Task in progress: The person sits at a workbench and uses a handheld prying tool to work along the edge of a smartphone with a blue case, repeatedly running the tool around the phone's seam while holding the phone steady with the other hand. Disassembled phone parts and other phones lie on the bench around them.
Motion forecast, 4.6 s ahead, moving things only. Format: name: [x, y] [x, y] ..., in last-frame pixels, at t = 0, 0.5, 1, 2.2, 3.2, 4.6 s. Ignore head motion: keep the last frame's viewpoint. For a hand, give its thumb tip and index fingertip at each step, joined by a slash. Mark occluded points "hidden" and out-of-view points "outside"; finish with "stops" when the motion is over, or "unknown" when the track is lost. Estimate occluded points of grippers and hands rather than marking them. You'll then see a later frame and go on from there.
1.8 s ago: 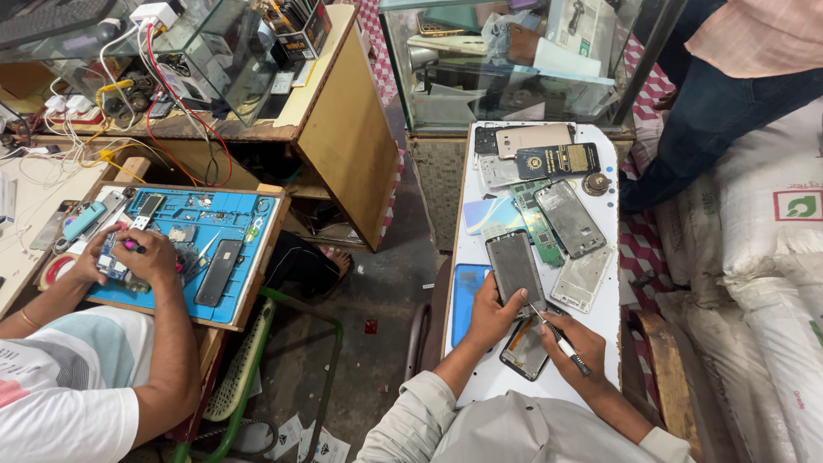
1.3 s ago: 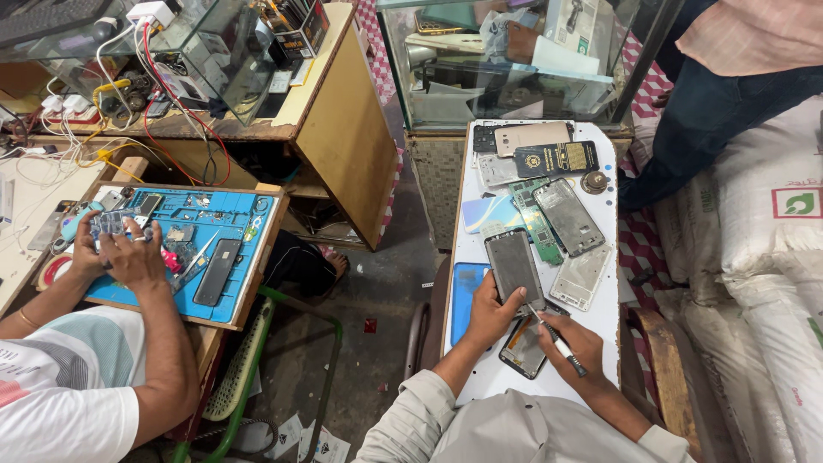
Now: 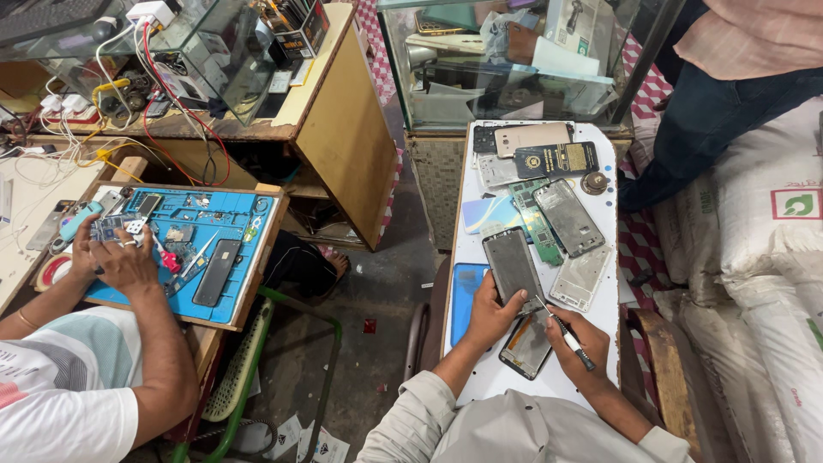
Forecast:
gray metal phone frame: [513, 271] [515, 270] [513, 269] [511, 269] [510, 271] [560, 289]
black and white prying tool: [570, 338] [569, 338] [568, 337] [554, 342] [568, 349] [619, 339]
left hand: [524, 292]/[515, 270] [524, 293]/[516, 271] [523, 291]/[515, 273] [508, 294]/[501, 276] [505, 294]/[501, 280] [491, 332]/[459, 291]
right hand: [549, 322]/[551, 306] [549, 322]/[551, 306] [549, 322]/[552, 306] [537, 330]/[541, 315] [550, 331]/[554, 313] [595, 327]/[601, 311]

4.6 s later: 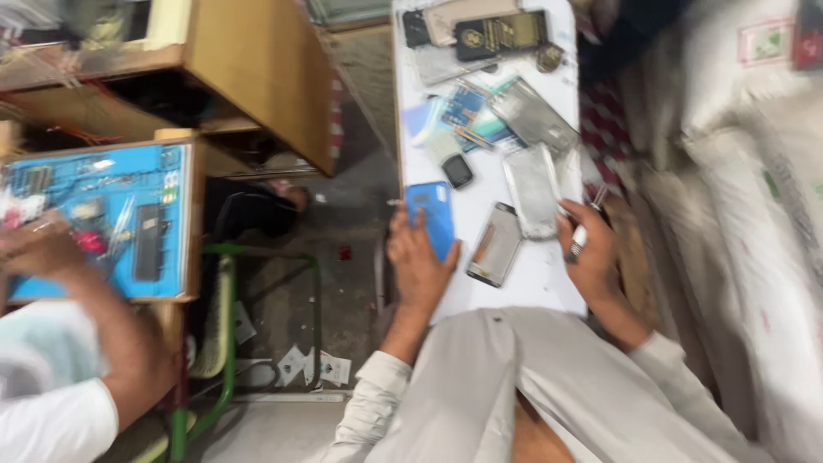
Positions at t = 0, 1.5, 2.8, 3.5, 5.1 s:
blue phone back case: [431, 220] [527, 218] [477, 246] [466, 205] [462, 202]
black and white prying tool: [584, 229] [604, 227] [553, 256] [578, 233] [571, 232]
left hand: [459, 245]/[419, 209] [495, 255]/[455, 188] [502, 255]/[508, 221] [478, 210]/[479, 222] [475, 207]/[474, 221]
right hand: [560, 221]/[565, 204] [580, 210]/[583, 182] [521, 243]/[521, 236] [559, 217]/[549, 216] [552, 221]/[543, 215]

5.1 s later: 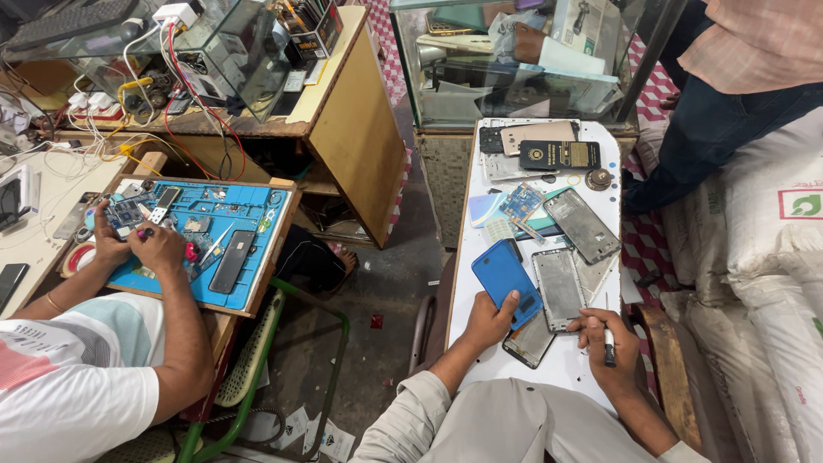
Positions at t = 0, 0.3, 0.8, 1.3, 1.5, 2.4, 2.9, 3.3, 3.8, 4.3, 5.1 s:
black and white prying tool: [608, 334] [608, 335] [617, 348] [613, 351] [605, 355] [576, 337] [566, 344] [572, 341] stops
left hand: [517, 292]/[513, 307] [516, 292]/[513, 307] [515, 291]/[512, 306] [514, 290]/[509, 308] [517, 289]/[514, 305] [529, 295]/[528, 295] stops
right hand: [590, 320]/[581, 313] [590, 320]/[581, 313] [613, 326]/[589, 302] [614, 335]/[581, 306] [597, 330]/[576, 310] [557, 324]/[556, 311] [550, 330]/[549, 319] [555, 325]/[552, 312] stops

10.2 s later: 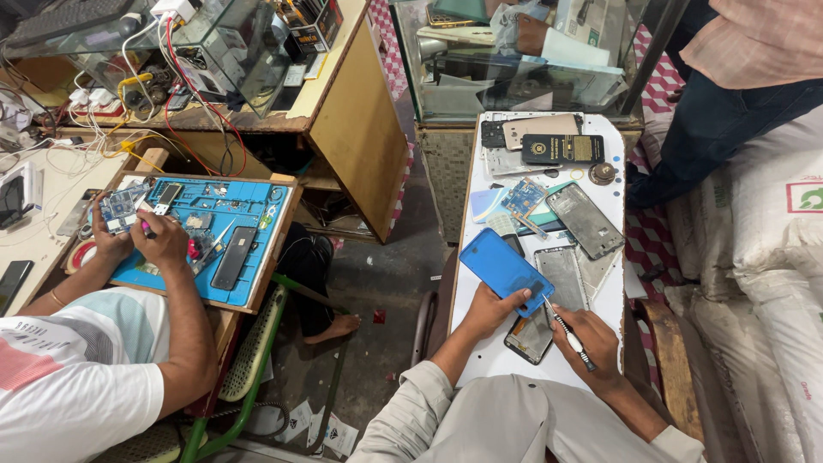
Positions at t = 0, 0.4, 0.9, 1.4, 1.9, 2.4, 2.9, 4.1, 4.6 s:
blue phone back case: [507, 273] [507, 272] [507, 272] [507, 272] [507, 272] [506, 273] [507, 274] [526, 286] [533, 290]
black and white prying tool: [571, 337] [571, 338] [571, 338] [571, 337] [571, 337] [564, 342] [572, 339] [582, 334] [595, 331]
left hand: [528, 291]/[527, 287] [528, 292]/[527, 288] [529, 291]/[528, 286] [529, 292]/[526, 287] [528, 291]/[527, 289] [528, 291]/[527, 286] [529, 292]/[529, 288] [543, 318]/[540, 306] [543, 320]/[542, 306]
right hand: [553, 324]/[555, 306] [553, 324]/[556, 307] [554, 324]/[556, 306] [553, 324]/[556, 305] [553, 323]/[555, 306] [550, 329]/[551, 312] [553, 325]/[556, 309] [555, 322]/[564, 301] [575, 312]/[579, 298]

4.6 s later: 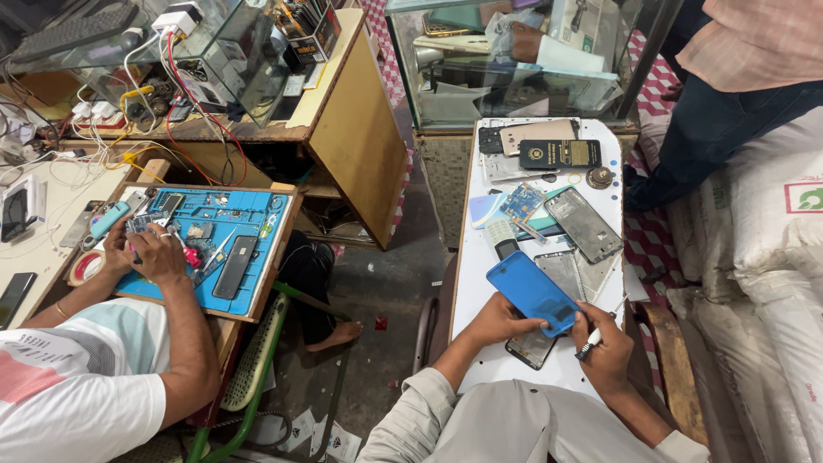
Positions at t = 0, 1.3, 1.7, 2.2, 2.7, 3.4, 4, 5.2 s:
blue phone back case: [534, 295] [521, 281] [520, 278] stops
black and white prying tool: [597, 334] [602, 335] [573, 350] stops
left hand: [544, 325]/[542, 310] [535, 303]/[537, 302] [533, 300]/[536, 298] stops
right hand: [576, 316]/[580, 302] [582, 315]/[586, 303] [560, 333]/[553, 318] [566, 326]/[559, 312] stops

